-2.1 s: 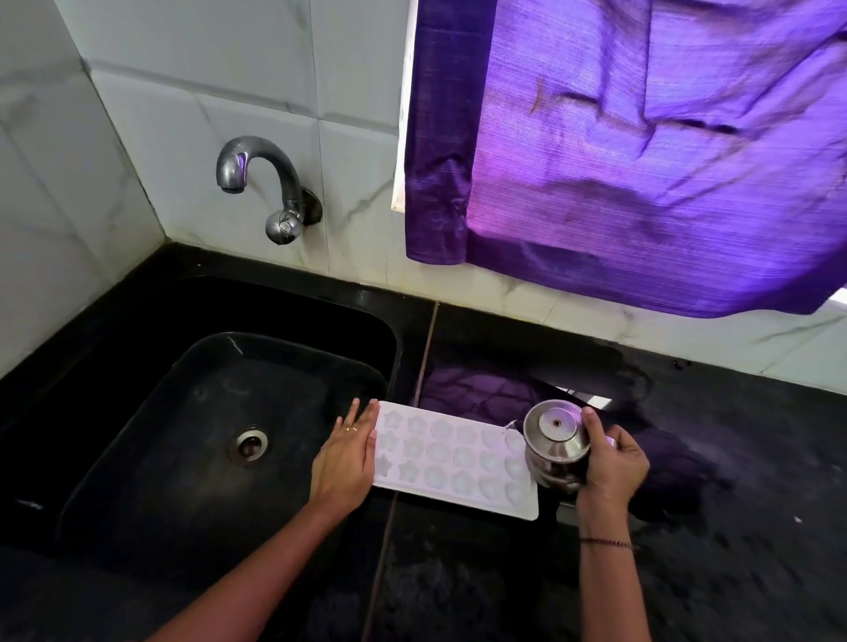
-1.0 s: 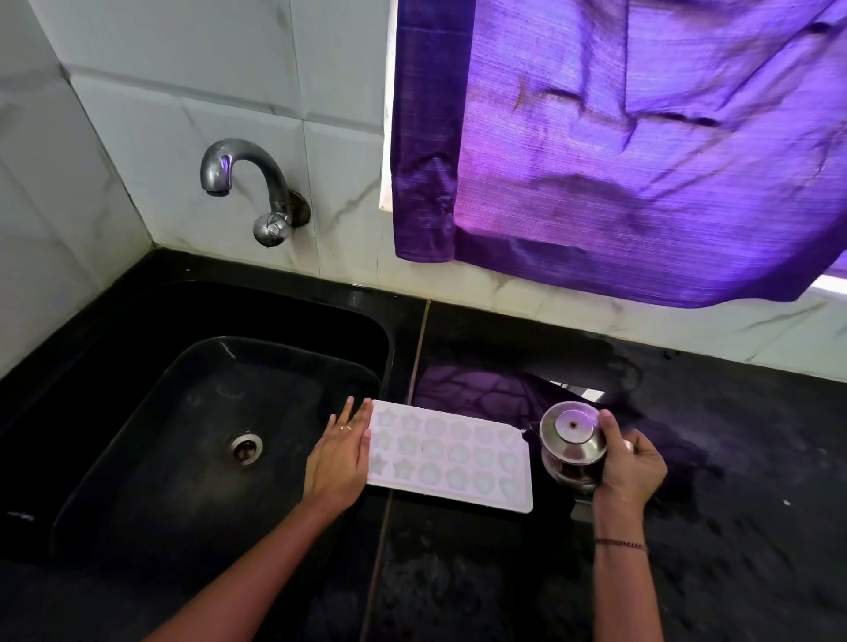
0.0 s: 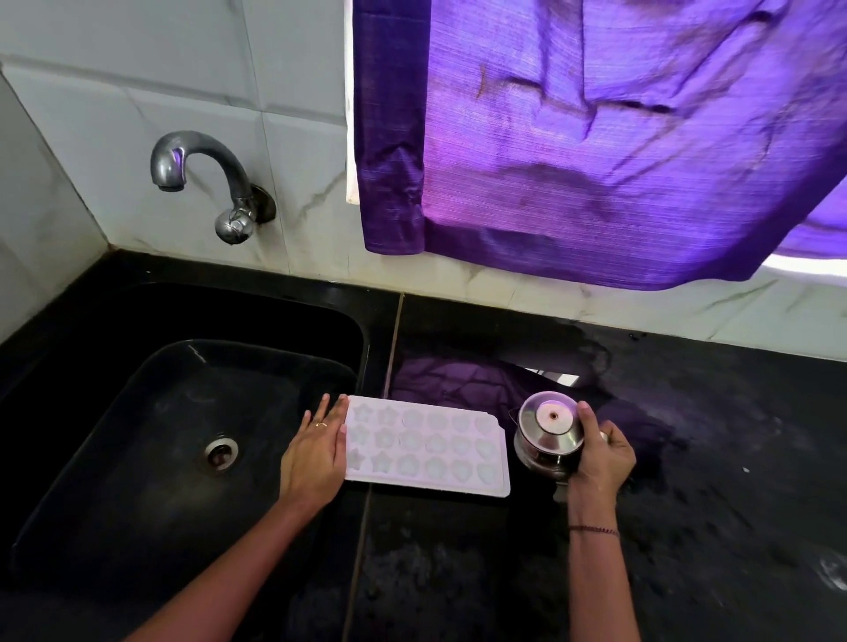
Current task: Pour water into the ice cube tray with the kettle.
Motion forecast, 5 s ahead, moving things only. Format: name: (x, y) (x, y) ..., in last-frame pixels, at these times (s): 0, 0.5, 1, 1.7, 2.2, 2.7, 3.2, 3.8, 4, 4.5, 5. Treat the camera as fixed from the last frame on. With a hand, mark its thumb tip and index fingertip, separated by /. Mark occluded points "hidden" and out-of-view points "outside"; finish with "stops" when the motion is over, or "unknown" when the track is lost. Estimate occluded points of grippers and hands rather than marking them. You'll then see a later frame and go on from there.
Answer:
small steel kettle: (549, 433) (549, 444) (546, 451) (528, 437) (524, 433) (526, 428) (499, 431) (498, 438) (504, 436) (485, 437) (472, 431)
right hand: (577, 402)/(595, 441) (572, 412)/(594, 451) (572, 421)/(593, 462) (550, 405)/(575, 444) (543, 401)/(568, 438) (555, 396)/(573, 431) (527, 395)/(548, 440) (526, 399)/(547, 445) (538, 401)/(555, 442) (512, 396)/(534, 440) (493, 390)/(510, 429)

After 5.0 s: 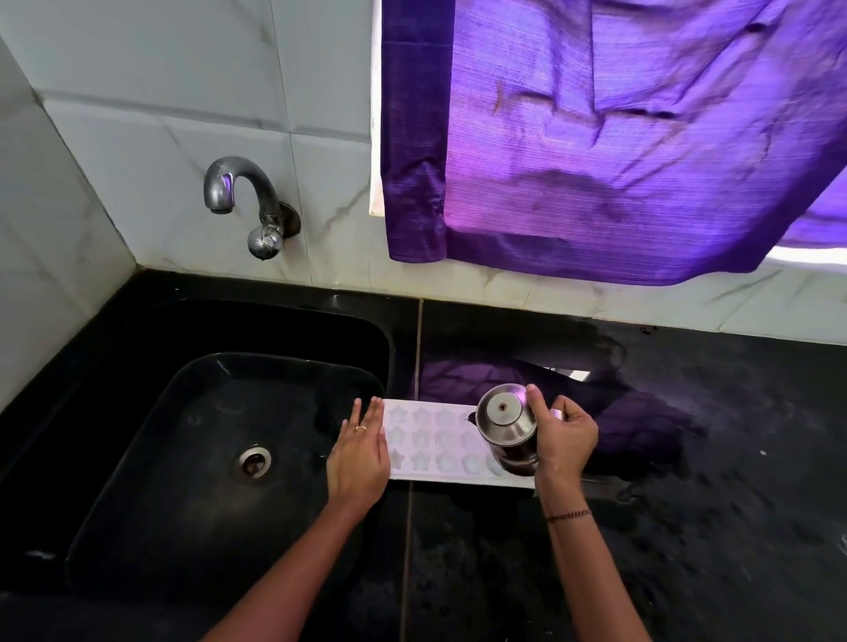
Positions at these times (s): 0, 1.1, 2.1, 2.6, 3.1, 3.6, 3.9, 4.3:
small steel kettle: (510, 426) (487, 415) (482, 415) (471, 415) (454, 413) (454, 411) (458, 413) (451, 438)
right hand: (527, 386)/(547, 422) (506, 377)/(530, 415) (501, 378)/(524, 414) (492, 378)/(515, 413) (468, 374)/(488, 408) (469, 373)/(491, 407) (478, 376)/(500, 412) (469, 400)/(499, 436)

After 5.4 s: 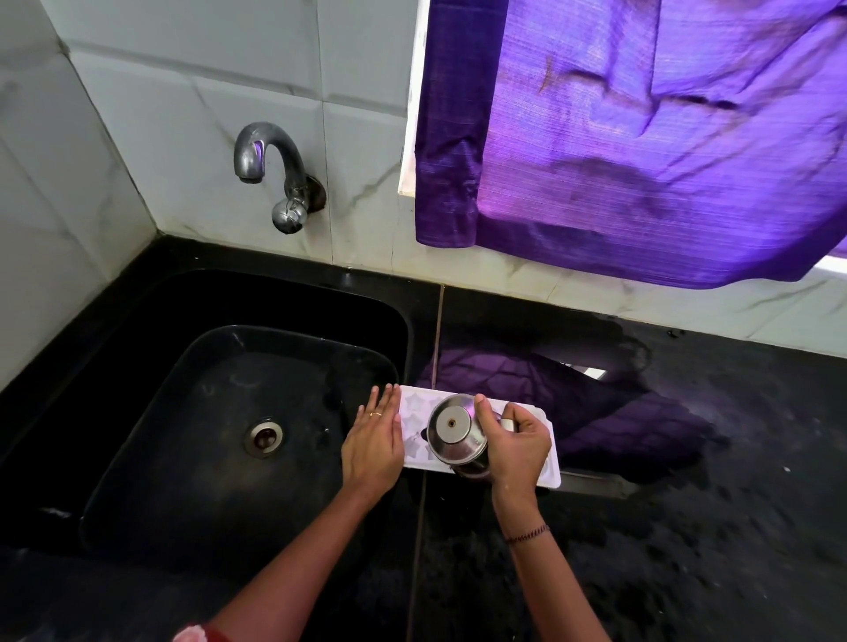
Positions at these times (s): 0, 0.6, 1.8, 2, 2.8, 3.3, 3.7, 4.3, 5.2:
small steel kettle: (461, 434) (483, 442) (502, 443) (506, 443) (527, 451) (525, 450) (526, 448) (537, 451) (556, 455)
left hand: (392, 414)/(392, 383) (394, 413)/(394, 383) (389, 425)/(390, 410) (389, 426)/(391, 407) (386, 432)/(388, 412) (387, 430)/(390, 406) stops
right hand: (477, 398)/(508, 439) (507, 407)/(533, 450) (524, 407)/(542, 453) (527, 406)/(548, 448) (550, 414)/(579, 465) (549, 415)/(576, 460) (550, 410)/(578, 458) (563, 414)/(595, 466) (582, 422)/(606, 471)

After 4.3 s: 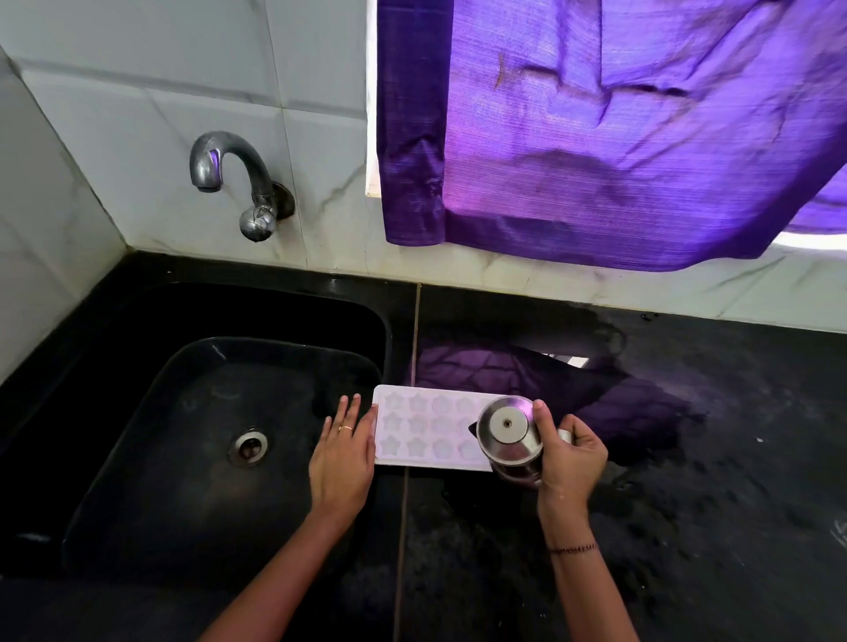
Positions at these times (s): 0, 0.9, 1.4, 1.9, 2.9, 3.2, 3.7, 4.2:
small steel kettle: (511, 438) (531, 442) (540, 435) (555, 445) (557, 445) (571, 445) (575, 450) (581, 453)
right hand: (535, 400)/(566, 449) (554, 407)/(578, 452) (568, 401)/(593, 449) (581, 412)/(606, 462) (584, 415)/(607, 463) (604, 416)/(622, 462) (603, 421)/(622, 469) (602, 424)/(619, 468)

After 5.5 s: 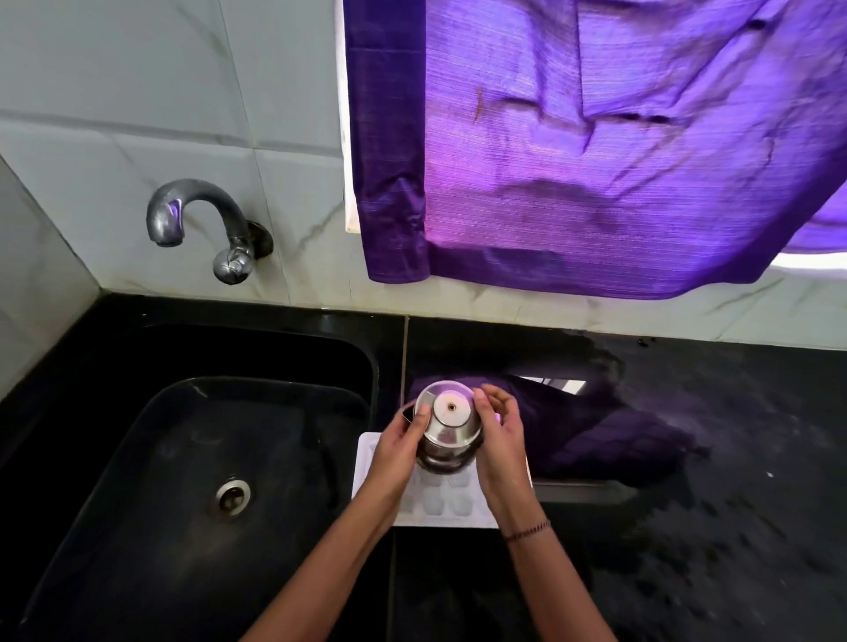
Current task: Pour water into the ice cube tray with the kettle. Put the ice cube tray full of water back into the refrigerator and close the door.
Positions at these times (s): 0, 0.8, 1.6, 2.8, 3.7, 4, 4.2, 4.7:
small steel kettle: (449, 424) (440, 380) (440, 378) (440, 378) (440, 378) (440, 378) (440, 378) hidden
white ice cube tray: (442, 482) (442, 482) (442, 482) (433, 477) (266, 610) outside outside hidden
left hand: (430, 406)/(440, 401) (428, 364)/(432, 358) (369, 412)/(360, 398) (337, 484)/(337, 468) outside outside outside unknown
right hand: (473, 394)/(475, 390) (454, 356)/(454, 352) (508, 420)/(521, 412) (527, 491)/(524, 486) (392, 515)/(380, 520) outside outside outside

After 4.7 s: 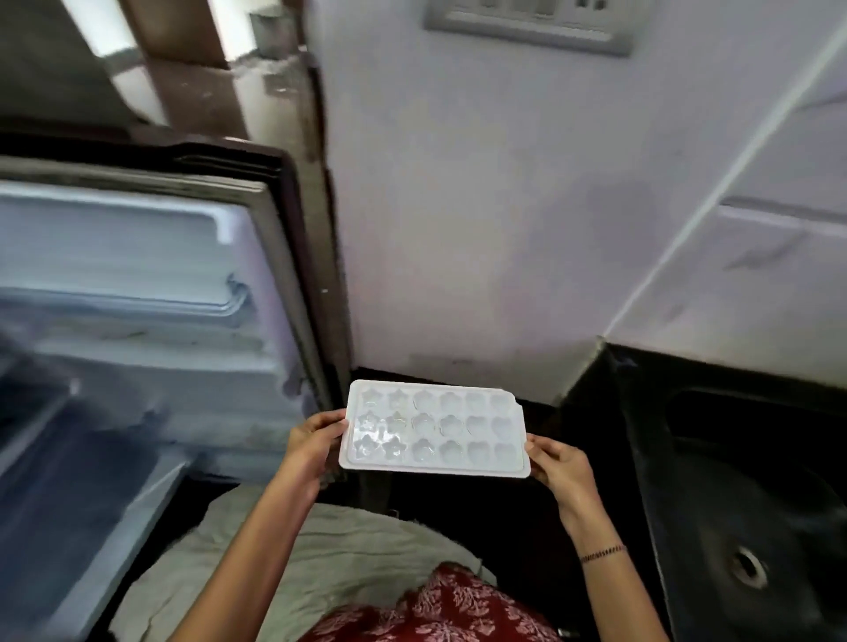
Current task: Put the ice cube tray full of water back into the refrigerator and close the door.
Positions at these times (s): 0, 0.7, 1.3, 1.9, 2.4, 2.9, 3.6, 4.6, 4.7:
white ice cube tray: (435, 428) (260, 445) (165, 509) (13, 529) outside outside outside outside outside
left hand: (345, 424)/(350, 414) (163, 533)/(160, 522) outside/(63, 639) outside outside outside outside outside outside
right hand: (524, 447)/(520, 441) (338, 392)/(332, 393) (250, 421)/(242, 422) (119, 428)/(111, 431) (37, 391)/(30, 392) outside outside outside outside

